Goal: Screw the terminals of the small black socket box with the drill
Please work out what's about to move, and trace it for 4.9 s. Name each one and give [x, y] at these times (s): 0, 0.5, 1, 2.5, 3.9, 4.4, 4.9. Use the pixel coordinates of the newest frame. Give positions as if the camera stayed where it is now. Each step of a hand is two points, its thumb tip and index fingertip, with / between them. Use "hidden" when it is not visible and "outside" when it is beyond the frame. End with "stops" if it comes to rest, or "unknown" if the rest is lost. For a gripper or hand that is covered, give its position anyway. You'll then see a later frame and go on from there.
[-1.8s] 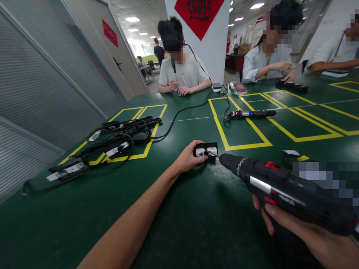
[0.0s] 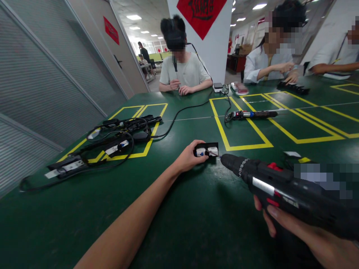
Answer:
right hand: [258, 204]/[248, 219] [257, 200]/[248, 217] [251, 197]/[248, 217] [249, 202]/[242, 209] unknown

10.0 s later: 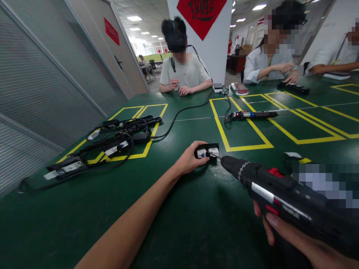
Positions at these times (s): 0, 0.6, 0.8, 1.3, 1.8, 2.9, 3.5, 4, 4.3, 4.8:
right hand: [257, 213]/[248, 215] [256, 213]/[247, 212] [257, 215]/[248, 213] [259, 213]/[245, 214] [261, 216]/[253, 224] [256, 208]/[246, 219] [258, 219]/[247, 218] [260, 218]/[249, 221] [259, 221]/[252, 227] [254, 212]/[247, 215]

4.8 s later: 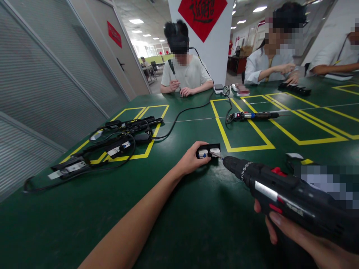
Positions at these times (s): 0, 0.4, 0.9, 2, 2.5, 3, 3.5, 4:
right hand: [257, 209]/[250, 213] [250, 203]/[244, 212] unknown

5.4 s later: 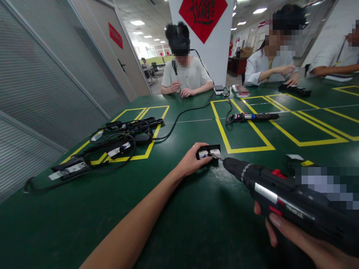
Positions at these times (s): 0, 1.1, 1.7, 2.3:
right hand: [261, 218]/[250, 219] [261, 221]/[252, 226] [262, 215]/[252, 222] [257, 210]/[247, 214]

